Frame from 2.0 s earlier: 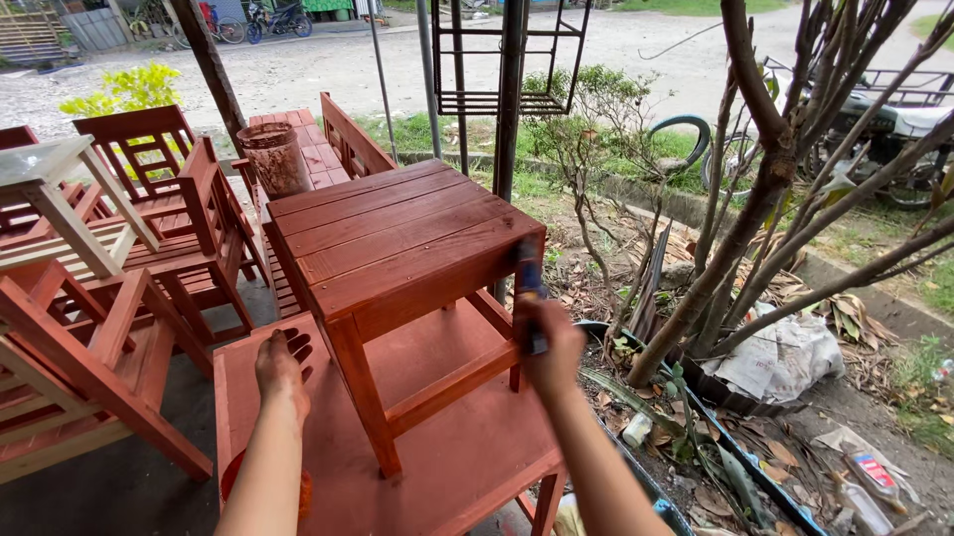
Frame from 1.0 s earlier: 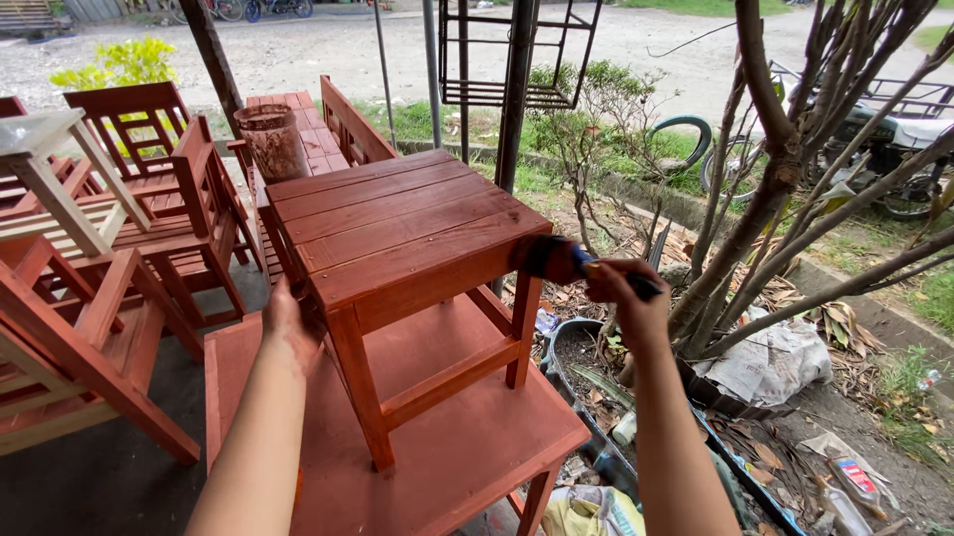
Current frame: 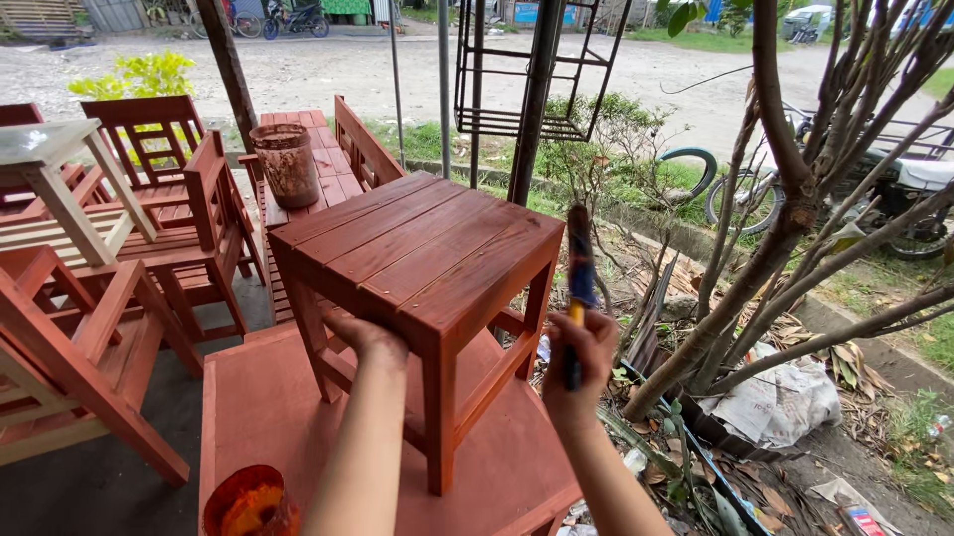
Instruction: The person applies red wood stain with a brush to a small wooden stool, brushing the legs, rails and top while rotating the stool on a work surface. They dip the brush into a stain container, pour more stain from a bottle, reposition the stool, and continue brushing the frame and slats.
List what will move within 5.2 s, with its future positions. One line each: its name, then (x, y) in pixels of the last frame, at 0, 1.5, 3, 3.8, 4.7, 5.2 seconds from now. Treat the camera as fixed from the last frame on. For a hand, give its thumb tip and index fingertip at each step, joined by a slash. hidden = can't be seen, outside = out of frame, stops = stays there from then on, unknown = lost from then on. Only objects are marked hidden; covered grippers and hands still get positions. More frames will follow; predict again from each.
small red wooden stool: (417, 298) (413, 307) (452, 298) stops
paintbrush with blue and yellow handle: (580, 286) (493, 278) (300, 434) (257, 449) (242, 456) (231, 480)
small red-orange stain cup: (250, 509) (250, 509) (276, 475) (237, 450) (214, 472) (206, 466)
left hand: (316, 298)/(350, 281) (313, 330)/(326, 324) (315, 500)/(259, 453) (277, 449)/(208, 432) (263, 462)/(186, 444) (251, 462)/(167, 451)
right hand: (551, 325)/(552, 316) (483, 309)/(474, 301) (295, 417)/(320, 421) (239, 448)/(281, 426) (258, 462)/(256, 441) (251, 506)/(222, 491)

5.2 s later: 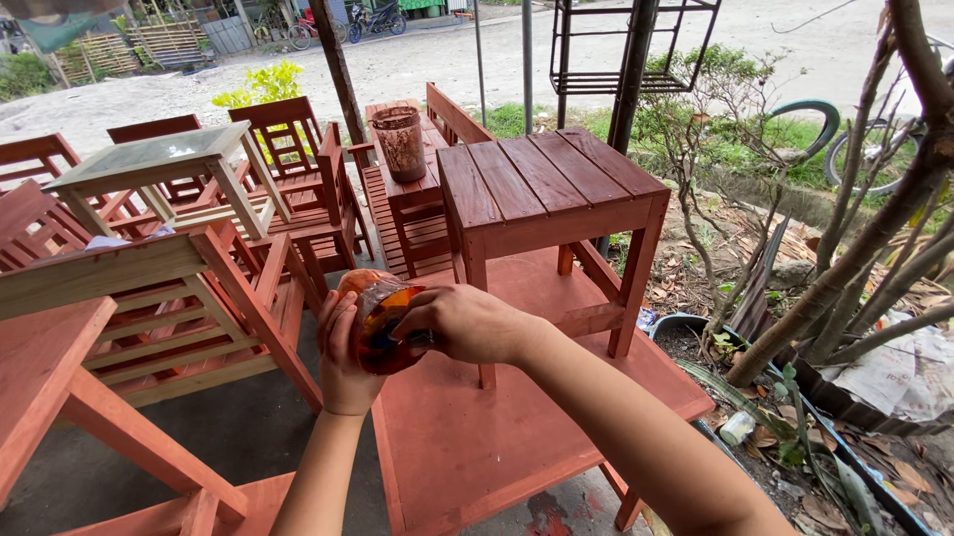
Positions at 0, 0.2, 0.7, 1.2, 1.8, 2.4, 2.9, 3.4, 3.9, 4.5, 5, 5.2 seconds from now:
paintbrush with blue and yellow handle: (402, 331) (410, 327) (403, 306) (430, 314) (419, 321) (450, 339) (459, 365) (499, 304) (570, 253) (618, 247) (565, 256) (682, 244)
small red-orange stain cup: (382, 322) (395, 327) (396, 323) (400, 322) (399, 316) (402, 357) (407, 377) (419, 390) stops
left hand: (403, 337)/(353, 310) (406, 338)/(369, 314) (414, 339)/(364, 307) (412, 335)/(368, 309) (423, 337)/(369, 302) (427, 373)/(384, 350) (433, 393)/(393, 369) (381, 400)/(343, 370) (432, 326)/(406, 295) (417, 324)/(391, 295) (419, 321)/(397, 295) (432, 321)/(409, 296)
right hand: (417, 352)/(397, 338) (427, 348)/(407, 339) (418, 316)/(415, 298) (430, 299)/(450, 301) (423, 310)/(438, 301) (487, 327)/(486, 329) (494, 360)/(491, 361) (543, 321)/(544, 317) (595, 281)/(596, 270) (609, 273)/(611, 269) (583, 274)/(586, 268) (700, 259)/(700, 257)

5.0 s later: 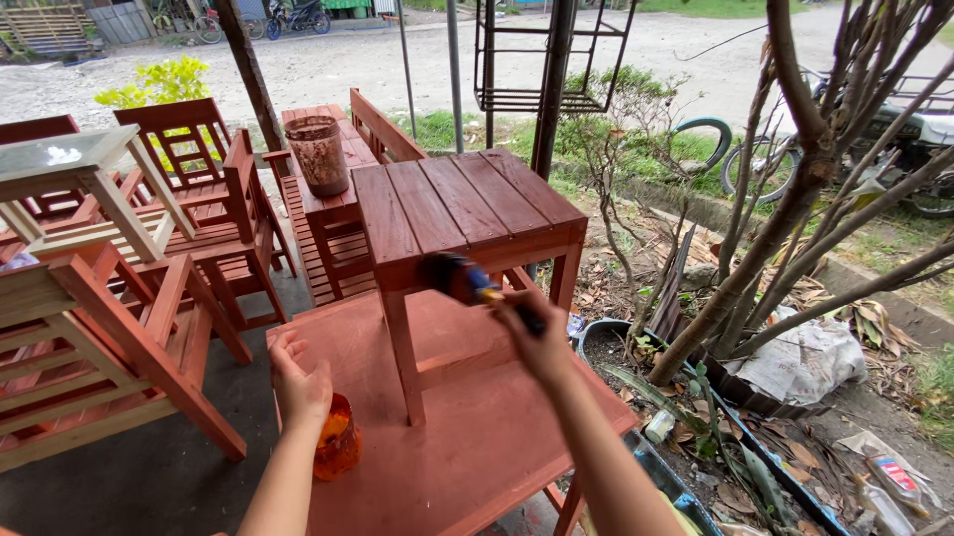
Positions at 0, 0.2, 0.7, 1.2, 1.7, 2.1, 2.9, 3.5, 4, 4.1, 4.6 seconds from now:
small red wooden stool: (467, 264) (467, 264) (467, 264) (467, 264) (467, 264) (467, 264) (467, 264) (463, 265) (450, 247) (445, 239) (439, 221)
paintbrush with blue and yellow handle: (477, 287) (593, 270) (401, 349) (610, 270) (427, 323) (627, 255) (600, 263) (615, 263) (600, 255) (584, 227) (565, 282)
left hand: (322, 362)/(294, 334) (338, 360)/(310, 332) (326, 362)/(296, 335) (334, 361)/(307, 335) (341, 354)/(312, 329) (368, 349)/(340, 323) (398, 336)/(356, 314) (403, 328)/(388, 332) (383, 283)/(376, 298) (378, 265)/(374, 277) (371, 212)/(364, 234)
right hand: (496, 307)/(498, 299) (610, 285)/(610, 282) (409, 379)/(412, 371) (621, 287)/(623, 287) (440, 355)/(446, 346) (635, 268)/(637, 267) (619, 279)/(621, 274) (639, 276)/(641, 275) (619, 262)/(621, 266) (603, 235)/(606, 238) (584, 281)/(585, 286)

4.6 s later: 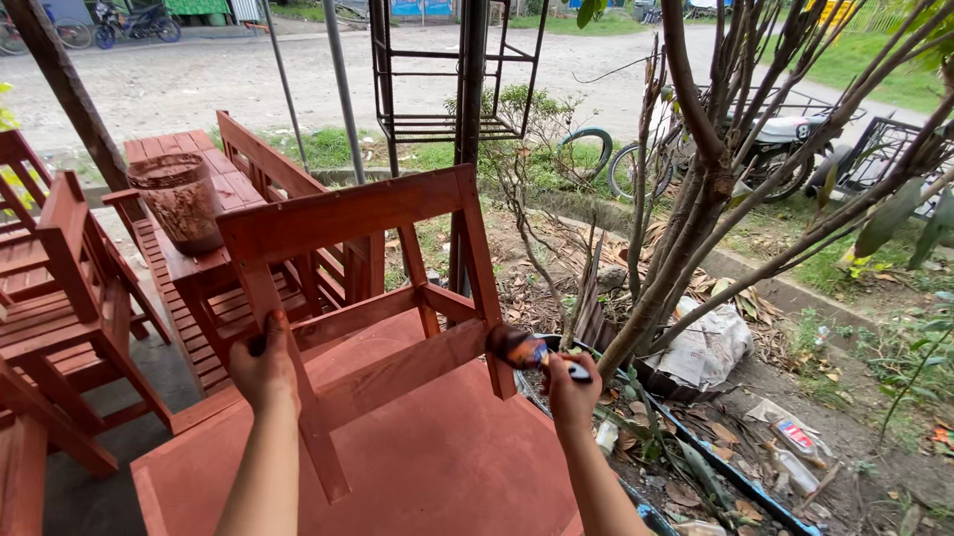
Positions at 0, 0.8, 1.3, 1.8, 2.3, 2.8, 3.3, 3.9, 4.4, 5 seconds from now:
small red wooden stool: (370, 298) (367, 291) (361, 283) (363, 287) (354, 273) (354, 273) (353, 273) (348, 272) stops
paintbrush with blue and yellow handle: (534, 354) (484, 245) (520, 382) (487, 276) (519, 423) (524, 347) (479, 343) (472, 341) (471, 338) (465, 351)
left hand: (276, 308)/(267, 335) (279, 309)/(278, 320) (285, 309)/(282, 313) (286, 312)/(281, 315) (282, 294)/(281, 300) (285, 294)/(282, 307) (286, 294)/(284, 310) (285, 294)/(281, 309) (282, 287)/(281, 302) (281, 287)/(275, 296)
right hand: (556, 351)/(557, 356) (499, 280)/(488, 266) (530, 412)/(521, 404) (496, 308)/(492, 300) (528, 447)/(523, 439) (537, 361)/(541, 358) (471, 372)/(477, 375) (460, 365)/(464, 365) (462, 361)/(465, 360) (460, 387)/(455, 386)

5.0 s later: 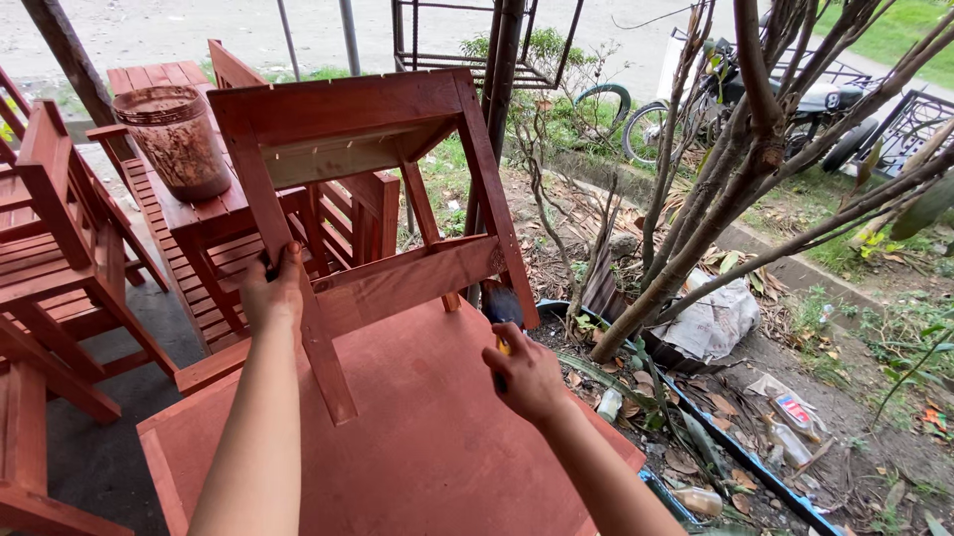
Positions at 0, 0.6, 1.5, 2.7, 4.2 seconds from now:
small red wooden stool: (370, 220) (368, 214) (379, 208) (372, 198) (357, 188)
paintbrush with blue and yellow handle: (504, 325) (505, 326) (394, 345) (387, 348) (488, 356)
left hand: (298, 243)/(290, 252) (307, 264)/(293, 254) (305, 265)/(288, 251) (292, 247)/(282, 240) (284, 224)/(279, 223)
right hand: (498, 364)/(493, 362) (504, 373)/(497, 369) (424, 333)/(427, 337) (424, 338)/(430, 342) (507, 355)/(511, 358)

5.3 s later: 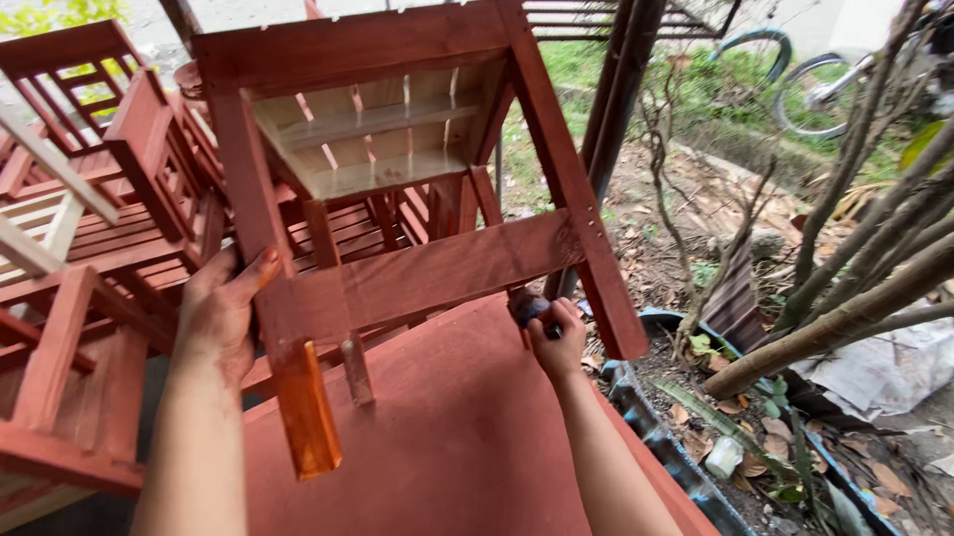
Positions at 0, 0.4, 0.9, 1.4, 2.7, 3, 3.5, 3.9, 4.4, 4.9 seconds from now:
small red wooden stool: (410, 201) (408, 205) (412, 205) (410, 206) (406, 264) (411, 275) (424, 291) stops
paintbrush with blue and yellow handle: (537, 314) (357, 380) (366, 368) (355, 376) (477, 421) (698, 406) outside (619, 486) (622, 488) outside
left hand: (269, 252)/(274, 243) (274, 253)/(277, 240) (277, 254)/(281, 240) (277, 252)/(278, 241) (279, 345)/(285, 322) (275, 354)/(290, 333) (247, 355)/(280, 330) (243, 353)/(273, 336) stops
right hand: (535, 321)/(551, 323) (357, 398)/(368, 396) (365, 389)/(374, 386) (361, 394)/(372, 394) (506, 428)/(520, 422) (687, 422)/(695, 423) outside outside/(588, 524) (651, 509)/(649, 515) outside

